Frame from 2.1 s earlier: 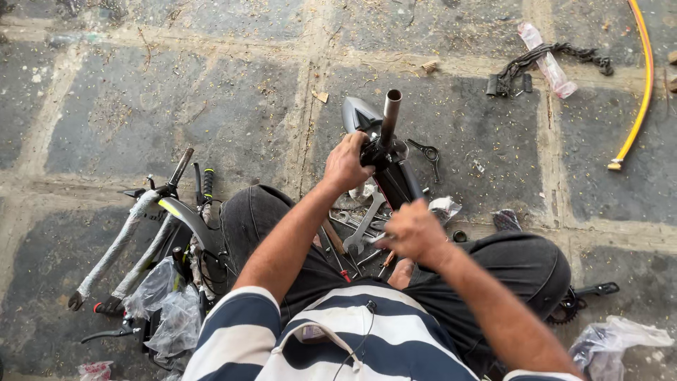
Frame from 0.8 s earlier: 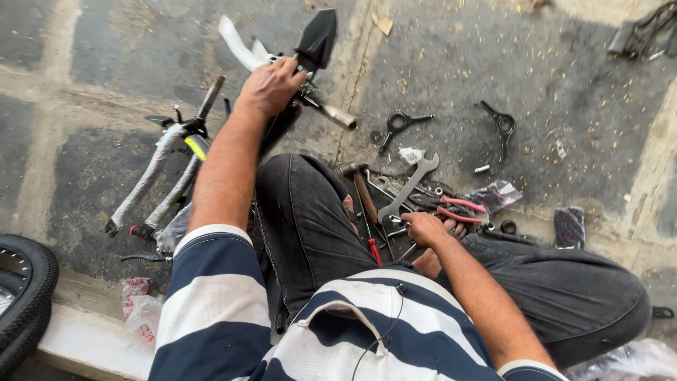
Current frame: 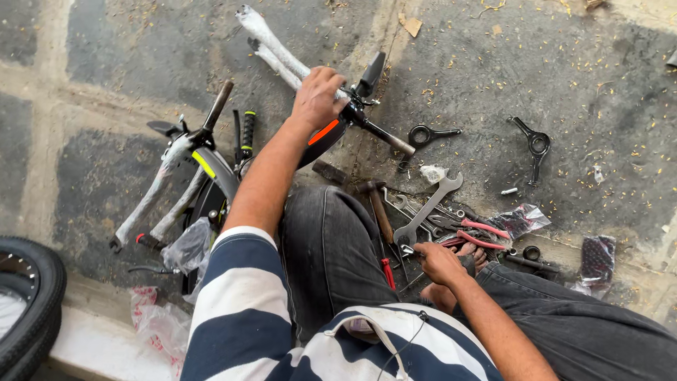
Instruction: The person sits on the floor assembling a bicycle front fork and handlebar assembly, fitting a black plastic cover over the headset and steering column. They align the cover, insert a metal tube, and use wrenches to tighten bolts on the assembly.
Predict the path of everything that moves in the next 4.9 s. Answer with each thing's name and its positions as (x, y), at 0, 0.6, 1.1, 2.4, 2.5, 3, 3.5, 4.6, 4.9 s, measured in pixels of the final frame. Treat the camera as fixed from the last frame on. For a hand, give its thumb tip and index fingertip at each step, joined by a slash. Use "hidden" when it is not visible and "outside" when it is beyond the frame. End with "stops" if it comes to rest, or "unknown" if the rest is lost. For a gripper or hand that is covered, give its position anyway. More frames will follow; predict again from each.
silver offset ring wrench: (415, 251) (407, 259) (407, 260) (405, 261) (405, 262) (405, 260) (414, 248) hidden hidden
left hand: (349, 96)/(345, 77) (361, 82)/(352, 66) (359, 80)/(351, 67) (344, 87)/(362, 92) (346, 87)/(362, 89) (349, 85)/(362, 87) (344, 91)/(339, 74) (207, 247)/(202, 246) (209, 250)/(202, 248)
right hand: (417, 255)/(409, 245) (408, 257)/(403, 249) (409, 259)/(404, 252) (406, 259)/(403, 252) (406, 260)/(403, 252) (405, 258)/(401, 249) (402, 248)/(406, 240) (366, 211)/(356, 207) (369, 214)/(362, 207)

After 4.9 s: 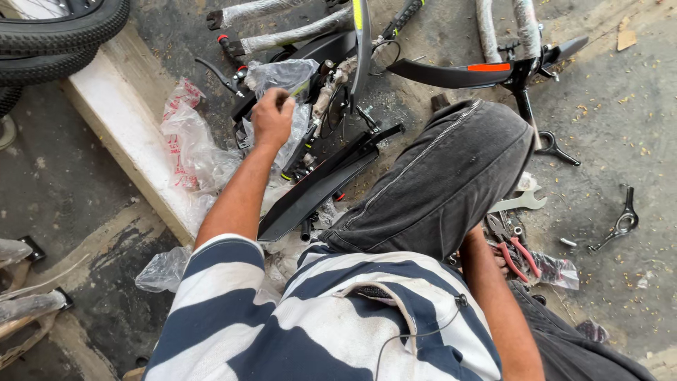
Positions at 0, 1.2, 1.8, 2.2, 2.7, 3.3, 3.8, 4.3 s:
bicycle fork with yellow-striped black mudguard: (357, 13) (357, 13) outside outside outside (634, 267) (572, 222) hidden
crumpled clear plastic bag: (284, 80) (262, 163) (252, 161) stops
left hand: (295, 96)/(289, 89) (262, 132)/(266, 125) (377, 41)/(348, 36) (345, 39)/(332, 6) (412, 46)/outside (582, 305)/(609, 277) (593, 196)/(611, 166) unknown
right hand: (464, 171)/(450, 163) (465, 181)/(458, 169) (467, 233)/(476, 224) (449, 243)/(463, 229) (518, 250)/(534, 215) outside (571, 251)/(589, 210) (486, 263)/(491, 252)

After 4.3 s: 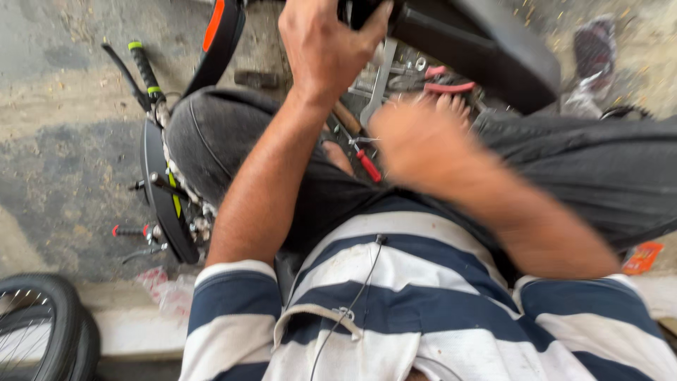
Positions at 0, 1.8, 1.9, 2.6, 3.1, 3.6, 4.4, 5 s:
bicycle fork with yellow-striped black mudguard: hidden (412, 34) (411, 22) (412, 6) (421, 14) (430, 21) outside outside
silver offset ring wrench: (365, 140) (573, 46) (591, 16) outside (428, 82) (389, 133) (599, 182) (613, 268)
right hand: (405, 145)/(399, 133) (538, 55)/(550, 46) (546, 28)/(556, 21) outside (437, 139)/(416, 129) (397, 141)/(399, 141) (631, 220)/(649, 205) (621, 380)/(613, 379)

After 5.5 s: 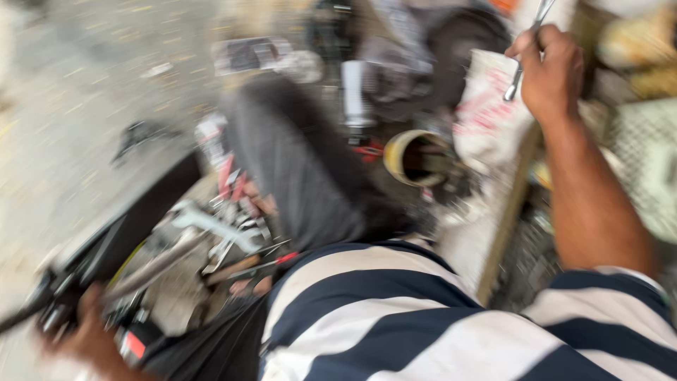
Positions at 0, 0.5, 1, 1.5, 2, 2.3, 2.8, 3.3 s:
bicycle fork with yellow-striped black mudguard: (79, 286) (112, 277) (103, 278) (100, 278) (104, 275) (103, 276) (101, 275) (115, 277)
silver offset ring wrench: (529, 48) (104, 166) (31, 218) (27, 248) (70, 211) (41, 206) (42, 205) (71, 205)
left hand: (89, 279)/(34, 297) (131, 272)/(77, 290) (135, 274)/(76, 287) (135, 274)/(73, 289) (138, 273)/(75, 286) (138, 271)/(76, 285) (137, 271)/(73, 281) (149, 276)/(81, 280)
right hand: (539, 42)/(533, 50) (91, 172)/(98, 166) (4, 222)/(19, 217) (2, 256)/outside (80, 238)/(106, 232) (46, 218)/(78, 222) (80, 232)/(64, 213) (103, 239)/(89, 216)

